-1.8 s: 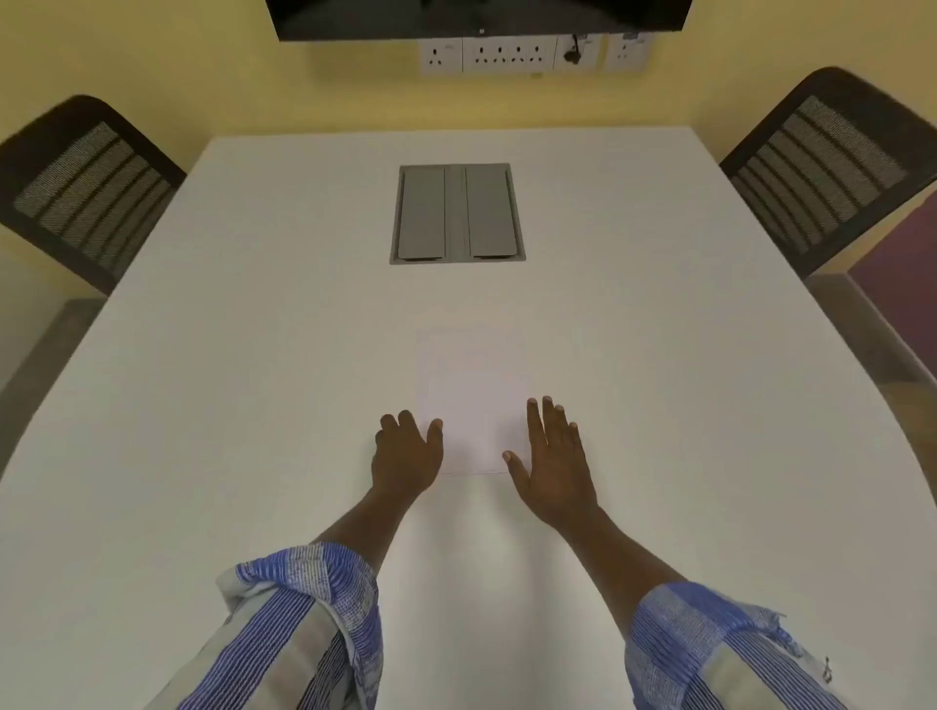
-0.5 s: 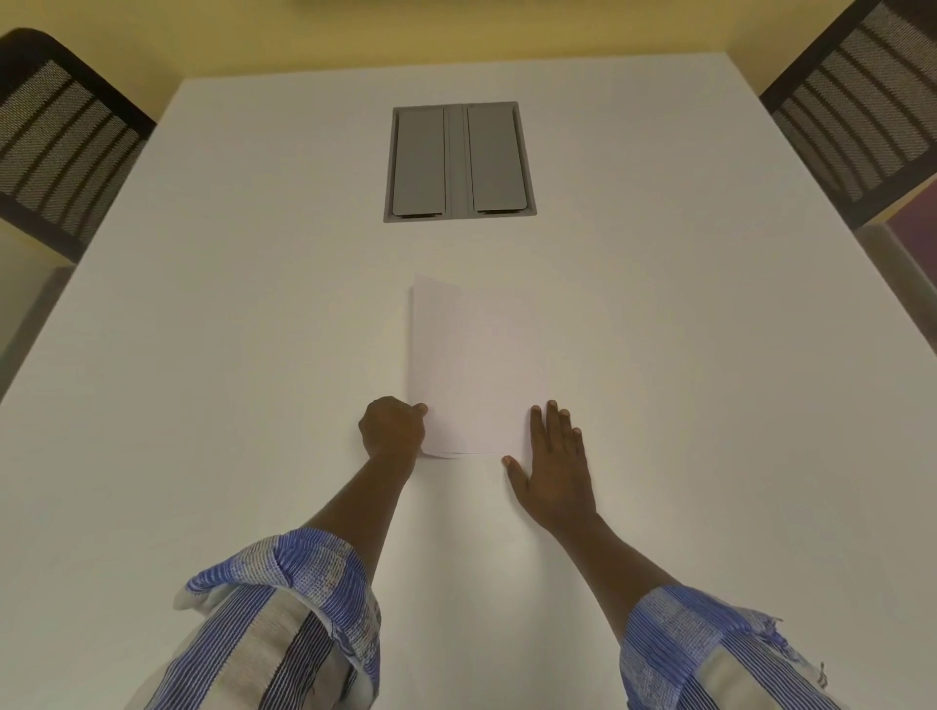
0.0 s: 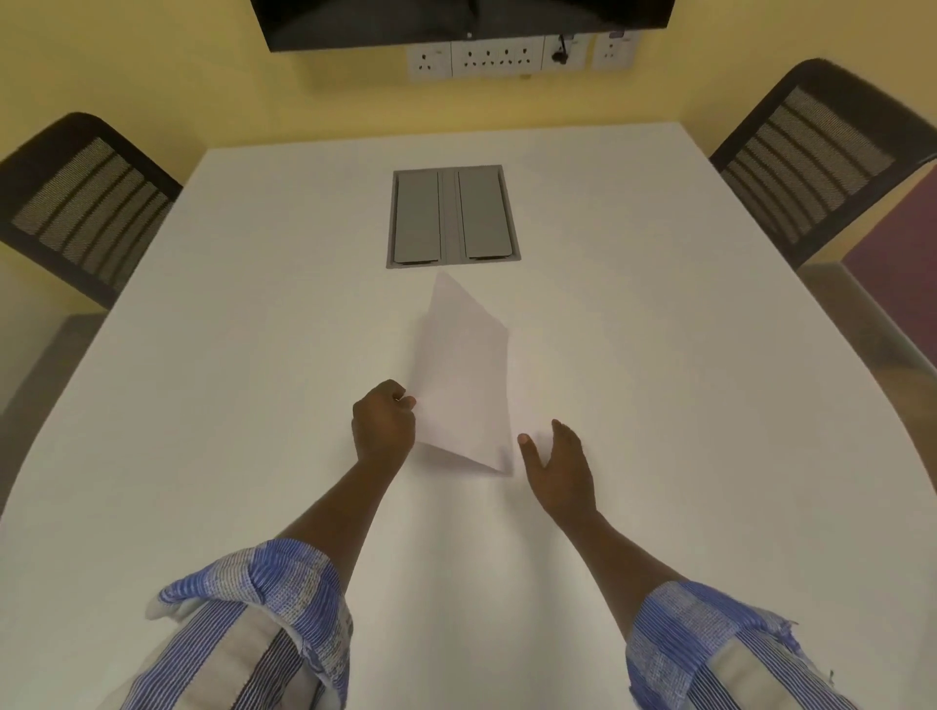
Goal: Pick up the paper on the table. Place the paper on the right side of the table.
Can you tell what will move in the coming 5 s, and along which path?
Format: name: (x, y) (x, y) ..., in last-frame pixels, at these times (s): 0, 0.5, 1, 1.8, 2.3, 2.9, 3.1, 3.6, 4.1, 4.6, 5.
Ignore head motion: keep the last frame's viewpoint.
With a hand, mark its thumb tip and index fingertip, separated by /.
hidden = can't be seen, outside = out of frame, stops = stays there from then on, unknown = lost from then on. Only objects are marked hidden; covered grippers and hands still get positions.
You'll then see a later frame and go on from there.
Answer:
white paper sheet: (464, 373) (480, 372) (551, 448) outside hidden outside outside outside outside outside outside
left hand: (397, 408)/(406, 408) (358, 393)/(353, 408) (434, 465)/(436, 446) unknown
right hand: (524, 440)/(557, 425) (564, 412)/(560, 430) (648, 511)/(645, 491) unknown

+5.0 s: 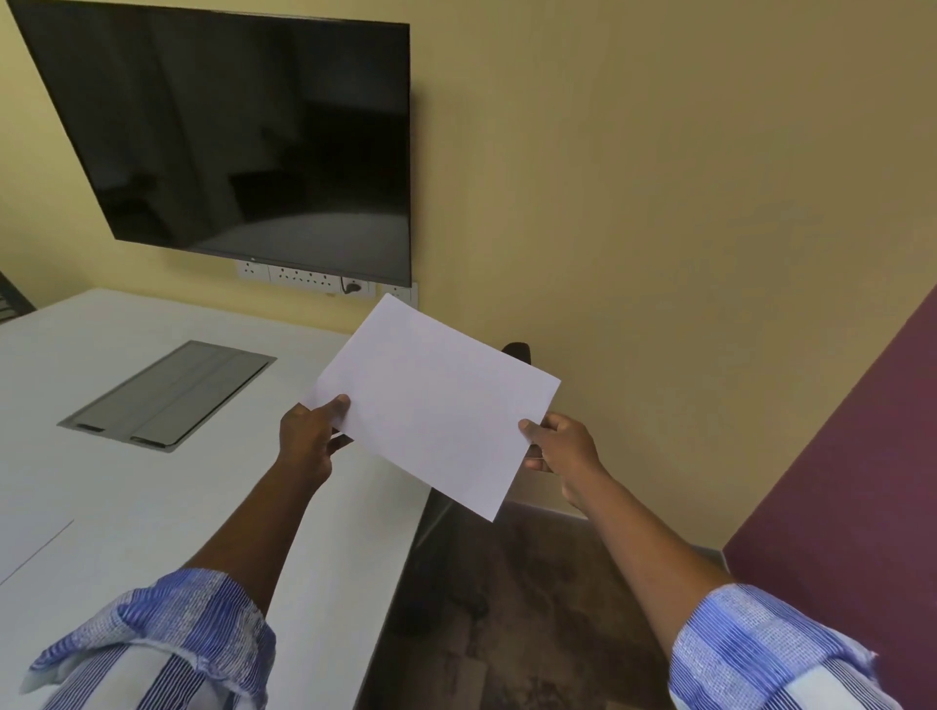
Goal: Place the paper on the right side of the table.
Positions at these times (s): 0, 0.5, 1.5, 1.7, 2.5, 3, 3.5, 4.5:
white paper sheet: (436, 401) (411, 366) (356, 446) (358, 448) (360, 452) (364, 445) stops
left hand: (346, 402)/(335, 396) (332, 370)/(320, 370) (281, 449)/(282, 447) (283, 447)/(285, 444) (305, 459)/(290, 455) (304, 457)/(284, 452) (339, 411)/(317, 405) (338, 488)/(307, 450)
right hand: (523, 421)/(520, 427) (483, 367)/(488, 373) (408, 440)/(411, 443) (411, 442)/(415, 449) (413, 448)/(420, 450) (412, 434)/(420, 440) (428, 400)/(436, 407) (452, 495)/(465, 514)

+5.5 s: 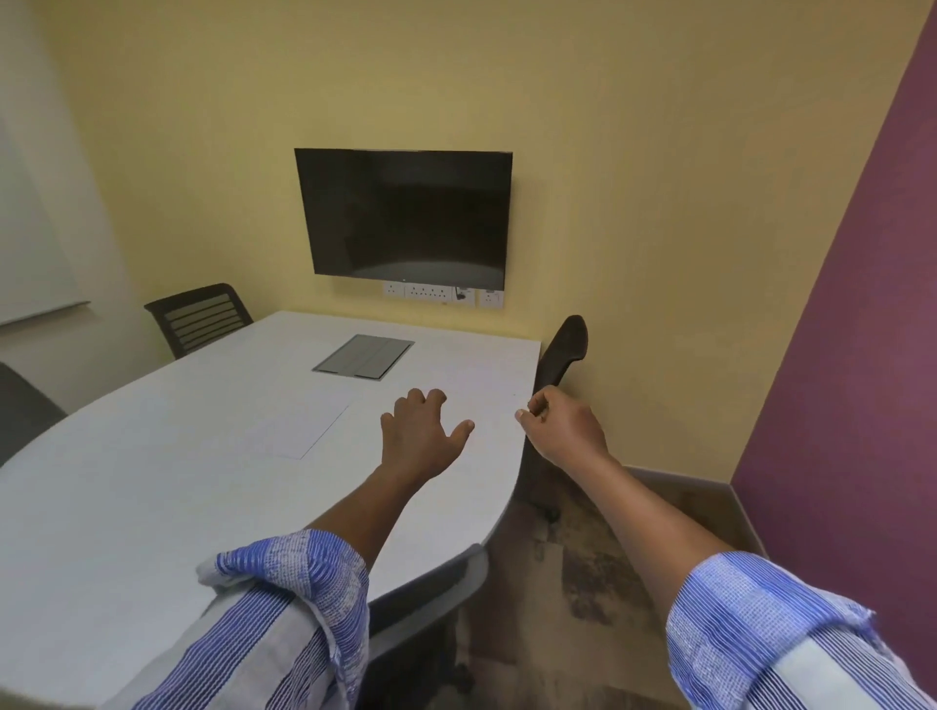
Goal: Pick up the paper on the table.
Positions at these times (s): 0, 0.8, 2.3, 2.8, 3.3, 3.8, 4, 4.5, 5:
white paper sheet: (297, 426) (297, 426) (297, 426) (297, 426) (297, 426) (308, 440) (307, 437) (299, 420) (284, 364)
left hand: (468, 419)/(440, 400) (143, 453)/(134, 435) (180, 415)/(176, 416) (231, 425)/(225, 431) (260, 428)/(248, 433) (259, 418)/(253, 430) (258, 422)/(251, 430) (241, 406)/(246, 405) (220, 361)/(218, 359)
right hand: (519, 409)/(533, 412) (234, 436)/(259, 435) (219, 411)/(228, 415) (257, 435)/(273, 435) (279, 445)/(301, 442) (280, 445)/(299, 442) (278, 447)/(300, 441) (275, 434)/(309, 432) (254, 378)/(260, 398)

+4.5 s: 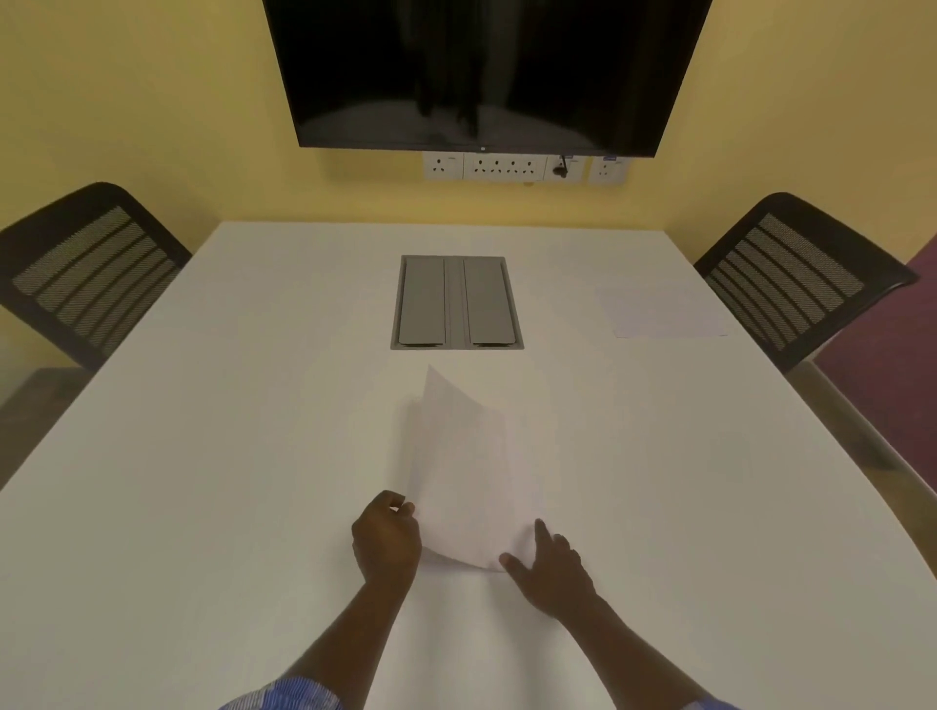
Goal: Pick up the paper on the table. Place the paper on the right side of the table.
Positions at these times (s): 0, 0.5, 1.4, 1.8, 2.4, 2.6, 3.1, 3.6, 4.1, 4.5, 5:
white paper sheet: (471, 477) (470, 412) (664, 550) (795, 674) (886, 708) outside outside outside stops
left hand: (402, 515)/(410, 509) (396, 481)/(403, 484) (528, 531)/(384, 421) (613, 609)/(595, 603) (764, 649)/(732, 655) (758, 662)/(728, 666) (713, 689)/(676, 680) (712, 700)/(694, 687) outside/(681, 650) outside/(708, 659) outside/(710, 660)
right hand: (503, 553)/(541, 517) (542, 521)/(519, 534) outside outside outside outside outside outside outside outside outside

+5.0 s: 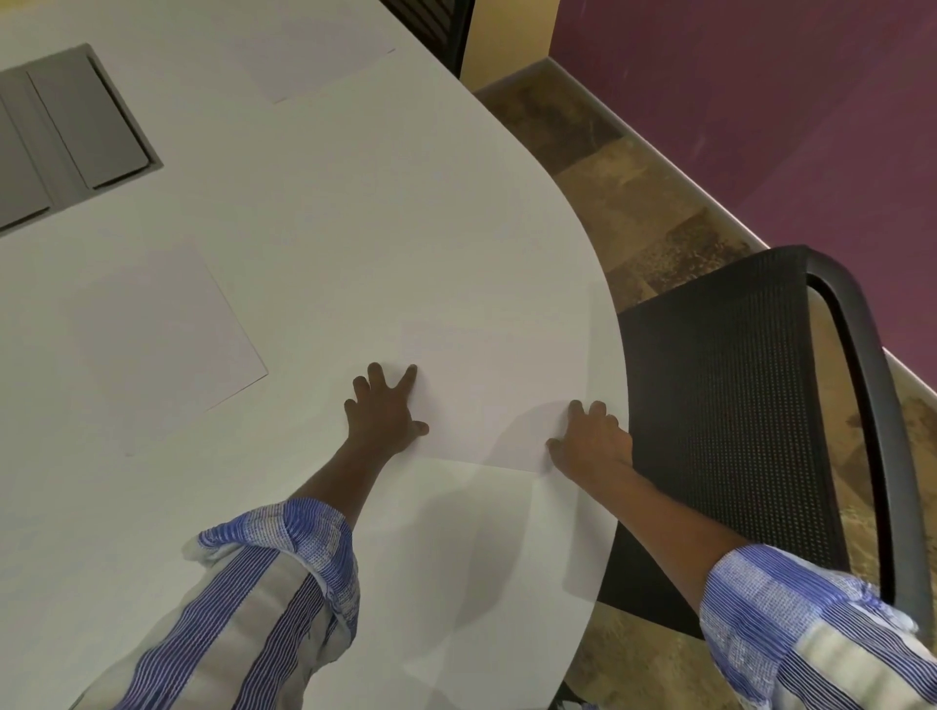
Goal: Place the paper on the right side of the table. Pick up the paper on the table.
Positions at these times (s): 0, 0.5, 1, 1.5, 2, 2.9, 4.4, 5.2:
white paper sheet: (493, 398) (480, 366) (480, 366) (480, 366) (480, 366) (480, 366) hidden hidden
white paper sheet: (164, 343) (164, 343) (164, 343) (164, 343) (164, 343) (142, 325) outside outside
left hand: (427, 426)/(409, 364) (411, 413)/(372, 357) (189, 448)/(138, 453) (120, 418)/(88, 432) (102, 416)/(78, 435) (85, 357)/(102, 381) outside unknown
right hand: (552, 435)/(578, 404) (539, 428)/(565, 387) (306, 424)/(313, 377) (218, 410)/(222, 366) (200, 405)/(202, 361) (183, 394)/(180, 353) outside outside

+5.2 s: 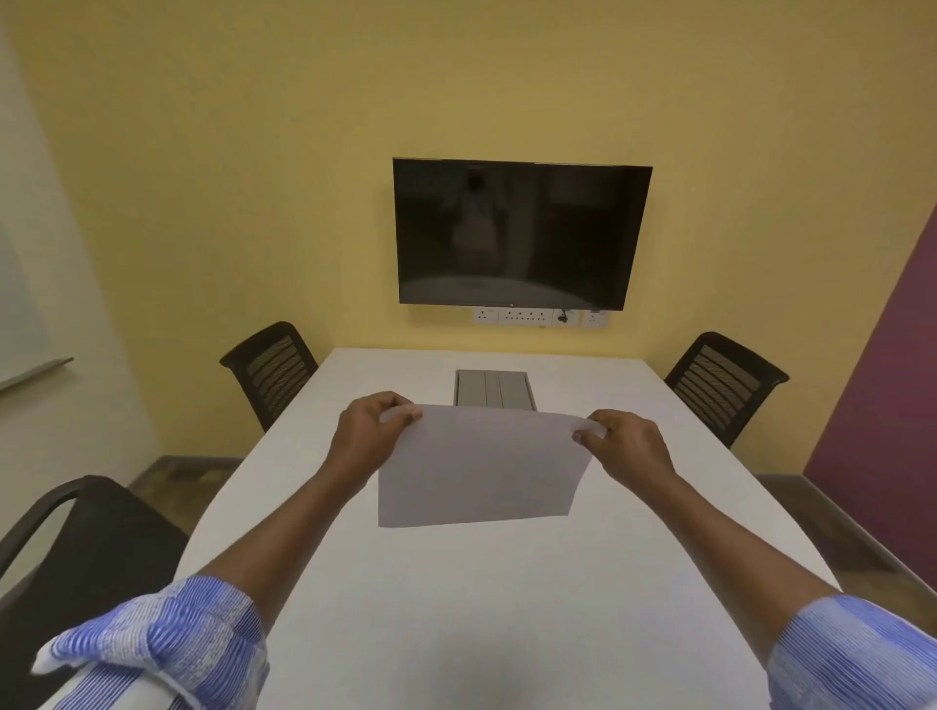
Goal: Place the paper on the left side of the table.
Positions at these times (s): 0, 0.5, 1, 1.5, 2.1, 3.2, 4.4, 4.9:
white paper sheet: (483, 464) (483, 603) (238, 658) outside outside (66, 321) (282, 304) (340, 353)
left hand: (415, 407)/(417, 418) (319, 472)/(343, 486) (9, 503)/(70, 540) outside outside (15, 305)/(19, 307) (254, 296)/(257, 297) (315, 346)/(314, 346)
right hand: (580, 431)/(586, 440) (650, 503)/(633, 520) (416, 506)/(400, 531) (68, 473)/(76, 484) (21, 356)/(36, 368) (99, 312)/(108, 313) (292, 311)/(296, 315) (359, 354)/(360, 359)

